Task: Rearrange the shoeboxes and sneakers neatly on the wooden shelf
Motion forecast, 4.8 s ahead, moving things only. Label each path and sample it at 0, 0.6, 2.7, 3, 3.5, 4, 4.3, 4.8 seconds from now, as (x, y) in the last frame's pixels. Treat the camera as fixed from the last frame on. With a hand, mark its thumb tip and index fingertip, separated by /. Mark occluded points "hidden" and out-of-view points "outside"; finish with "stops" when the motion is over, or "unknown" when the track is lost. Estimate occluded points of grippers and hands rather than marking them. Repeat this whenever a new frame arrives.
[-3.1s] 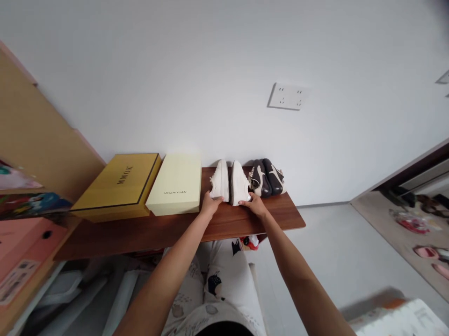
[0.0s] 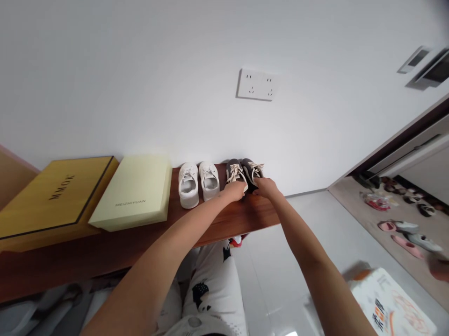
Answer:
mustard yellow shoebox: (55, 198) (55, 198) (25, 193) (69, 206) (72, 204) (63, 201) stops
cream shoebox: (133, 191) (133, 191) (135, 185) (147, 196) (151, 191) (143, 194) (141, 191) (141, 191)
left hand: (243, 196)/(244, 192) (242, 194)/(244, 191) (49, 228)/(22, 234) (70, 253)/(77, 250) (88, 243)/(89, 245) (72, 245)/(63, 239) (191, 212)/(190, 200) unknown
right hand: (255, 194)/(255, 186) (252, 195)/(251, 187) (123, 219)/(130, 208) (127, 240)/(125, 239) (135, 232)/(131, 232) (139, 244)/(134, 237) (204, 196)/(216, 185) (221, 195)/(223, 191)

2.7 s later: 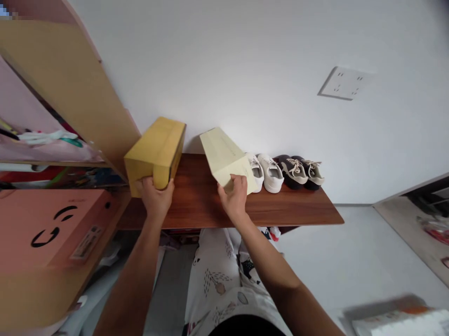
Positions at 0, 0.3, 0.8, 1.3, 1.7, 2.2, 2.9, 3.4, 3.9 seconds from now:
mustard yellow shoebox: (156, 154) (172, 170) (173, 169) (171, 165) stops
cream shoebox: (226, 161) (225, 173) (224, 170) stops
black sneaker with cream laces: (291, 172) (291, 172) (291, 172) (291, 172) (291, 172) (291, 172) (294, 165) (300, 169) (298, 172)
left hand: (171, 182)/(158, 182) (176, 204)/(178, 203) (184, 200)/(183, 202) (181, 197)/(174, 192) (264, 192)/(264, 182) unknown
right hand: (222, 185)/(226, 178) (214, 204)/(210, 203) (215, 200)/(210, 199) (225, 208)/(221, 202) (271, 181)/(281, 173) (287, 183)/(284, 180) (312, 177)/(316, 174) (326, 179)/(327, 181) (326, 180)/(328, 179)

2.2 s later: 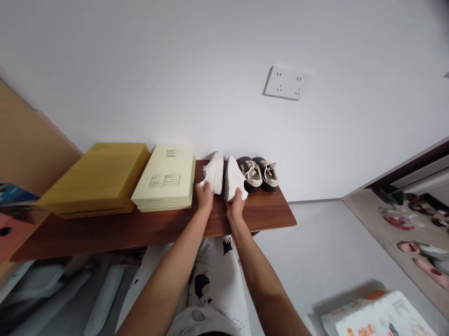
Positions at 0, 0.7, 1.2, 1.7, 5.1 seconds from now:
mustard yellow shoebox: (97, 178) (97, 178) (97, 178) (97, 178) (83, 179)
black sneaker with cream laces: (267, 174) (267, 170) (273, 172) (271, 172) (245, 181)
right hand: (238, 190)/(239, 187) (267, 182)/(272, 178) (282, 182)/(285, 184) (280, 184)/(284, 183) (78, 185)/(112, 175)

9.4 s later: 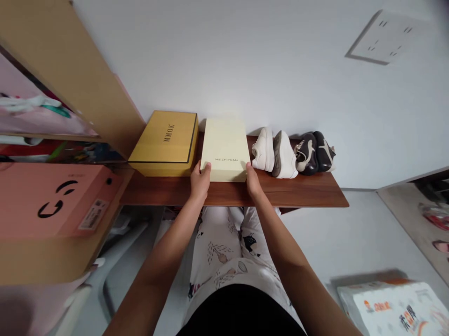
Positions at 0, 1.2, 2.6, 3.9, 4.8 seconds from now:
white sneaker: (284, 156) (287, 155) (278, 147) (277, 153) (277, 153)
black sneaker with cream laces: (306, 154) (306, 154) (306, 154) (301, 146) (299, 147)
left hand: (209, 162)/(207, 159) (265, 185)/(255, 173) (266, 166)/(266, 160) (308, 171)/(310, 167) (309, 168)/(311, 162)

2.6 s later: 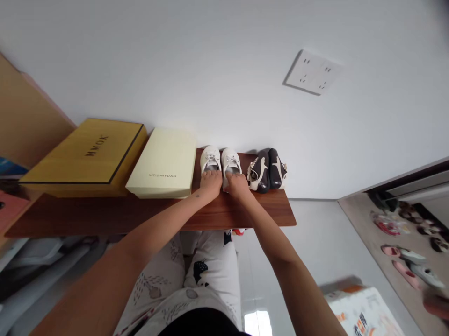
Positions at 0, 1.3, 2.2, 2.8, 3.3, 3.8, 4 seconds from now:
mustard yellow shoebox: (88, 156) (88, 156) (88, 156) (88, 156) (98, 156) (83, 161) (73, 164)
cream shoebox: (164, 162) (164, 162) (164, 162) (164, 162) (166, 164) (157, 172) (148, 178)
black sneaker with cream laces: (259, 172) (254, 164) (253, 165) (253, 171) stops
left hand: (216, 185)/(218, 178) (260, 189)/(262, 185) (260, 187)/(263, 180) (195, 249)/(191, 259) (53, 187)/(62, 194) unknown
right hand: (225, 190)/(226, 181) (269, 186)/(271, 182) (268, 183)/(270, 177) (236, 245)/(238, 234) (169, 194)/(171, 198) (146, 195)/(162, 197) (127, 219)/(130, 210)

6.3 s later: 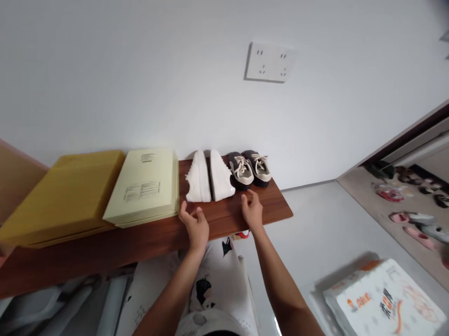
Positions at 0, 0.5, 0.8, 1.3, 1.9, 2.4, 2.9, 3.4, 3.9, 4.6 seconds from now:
cream shoebox: (144, 186) (144, 186) (144, 186) (144, 186) (144, 186) (144, 186) (143, 184) (130, 184) (133, 184) (151, 184)
black sneaker with cream laces: (258, 167) (268, 162) (264, 163) (262, 162) stops
left hand: (201, 205)/(190, 198) (250, 168)/(249, 168) (248, 177)/(241, 173) (169, 236)/(161, 229) (49, 278)/(37, 281) (73, 235)/(72, 236) (119, 222)/(125, 220) (79, 225)/(91, 215) (97, 229)/(121, 217) (125, 221)/(142, 221)
right hand: (244, 192)/(249, 188) (273, 170)/(278, 171) (271, 172)/(274, 171) (270, 171)/(275, 170) (256, 220)/(262, 211) (170, 209)/(178, 198) (165, 196)/(170, 192) (164, 204)/(173, 196) (143, 204)/(160, 188) (133, 231)/(126, 211)

